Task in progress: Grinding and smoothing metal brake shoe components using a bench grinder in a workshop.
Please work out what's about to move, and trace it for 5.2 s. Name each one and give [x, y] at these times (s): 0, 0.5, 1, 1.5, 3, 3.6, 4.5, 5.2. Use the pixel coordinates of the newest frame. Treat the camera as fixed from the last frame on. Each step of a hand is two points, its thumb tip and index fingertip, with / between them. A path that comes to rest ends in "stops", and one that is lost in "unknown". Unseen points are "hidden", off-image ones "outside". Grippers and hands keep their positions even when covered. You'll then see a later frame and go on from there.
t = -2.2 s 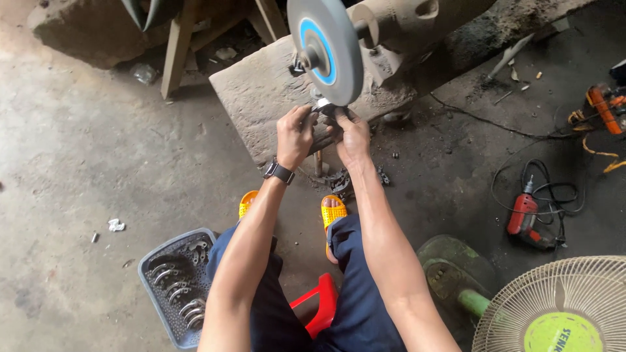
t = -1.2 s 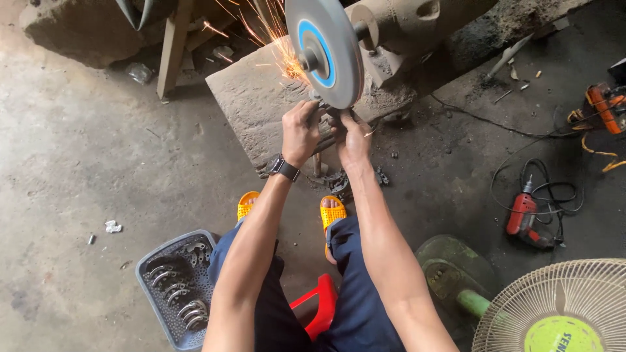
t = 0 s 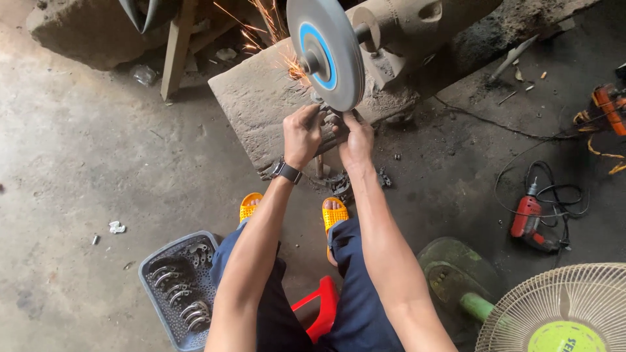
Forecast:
curved metal brake shoe: [329, 111] [304, 111] [325, 113] [323, 110] [320, 108] [319, 113] [317, 110] [313, 112]
left hand: [322, 110]/[323, 111] [287, 121]/[290, 121] [318, 115]/[321, 115] [315, 114]/[317, 116] [313, 119]/[313, 120] [309, 129]/[309, 129] [308, 121]/[310, 121] [303, 124]/[306, 123]
right hand: [345, 107]/[342, 109] [310, 111]/[309, 108] [341, 110]/[338, 109] [338, 108]/[336, 109] [331, 108]/[331, 107] [326, 111]/[326, 111] [327, 107]/[325, 108] [323, 110]/[322, 109]

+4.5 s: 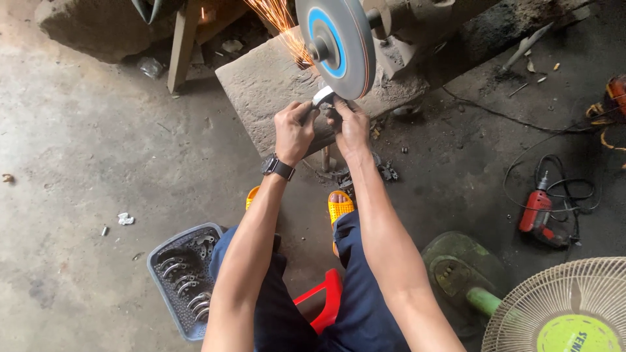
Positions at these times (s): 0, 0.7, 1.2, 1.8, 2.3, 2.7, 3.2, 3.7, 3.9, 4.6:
curved metal brake shoe: [325, 99] [320, 100] [319, 99] [310, 101] [320, 97] [321, 97] [308, 100] [329, 97] [314, 97] [345, 105]
left hand: [316, 110]/[318, 109] [310, 113]/[314, 111] [304, 113]/[307, 113] [295, 116]/[294, 116] [309, 115]/[310, 112] [308, 114]/[310, 110] [293, 113]/[294, 113] [321, 106]/[321, 106] [300, 110]/[301, 112] [338, 105]/[333, 111]
right hand: [335, 95]/[333, 96] [331, 99]/[330, 97] [327, 99]/[324, 98] [315, 103]/[314, 100] [328, 99]/[326, 98] [329, 97]/[326, 98] [314, 100]/[313, 99] [345, 98]/[344, 97] [320, 97]/[319, 97] [357, 96]/[355, 96]

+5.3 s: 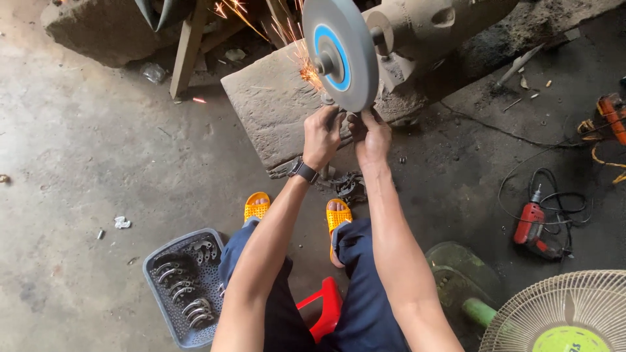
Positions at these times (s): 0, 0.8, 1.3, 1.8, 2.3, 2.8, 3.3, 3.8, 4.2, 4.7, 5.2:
curved metal brake shoe: [348, 113] [310, 120] [324, 109] [334, 109] [311, 113] [322, 108] [322, 108] [314, 111] [323, 107] [326, 109] [317, 120]
left hand: [343, 112]/[341, 114] [297, 133]/[298, 131] [314, 124]/[314, 124] [327, 115]/[328, 112] [296, 127]/[297, 124] [311, 124]/[312, 123] [310, 124]/[312, 120] [300, 124]/[302, 121] [311, 124]/[312, 119] [317, 120]/[317, 118] [302, 128]/[302, 124]
right hand: [364, 107]/[363, 105] [316, 119]/[317, 115] [333, 111]/[332, 109] [349, 108]/[346, 107] [316, 112]/[315, 111] [329, 108]/[326, 107] [330, 106]/[327, 108] [320, 110]/[319, 109] [332, 109]/[329, 108] [337, 109]/[334, 109] [323, 121]/[324, 116]

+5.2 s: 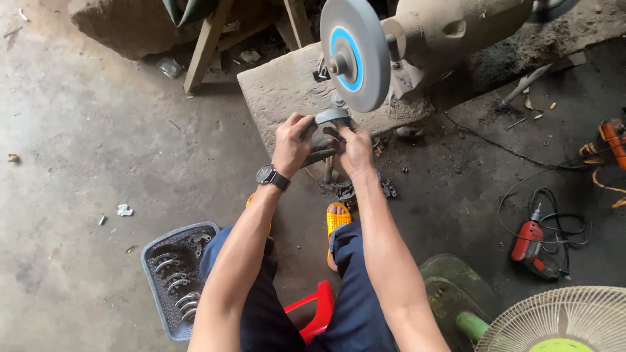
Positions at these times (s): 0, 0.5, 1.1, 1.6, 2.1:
curved metal brake shoe: [331, 118] [372, 122] [352, 120] [344, 121] [361, 119]
left hand: [316, 125]/[316, 120] [356, 117]/[357, 120] [343, 128]/[345, 129] [334, 136]/[334, 135] [343, 118]/[348, 117]
right hand: [337, 120]/[337, 115] [379, 123]/[372, 126] [363, 114]/[358, 120] [352, 119]/[349, 121] [365, 119]/[364, 114]

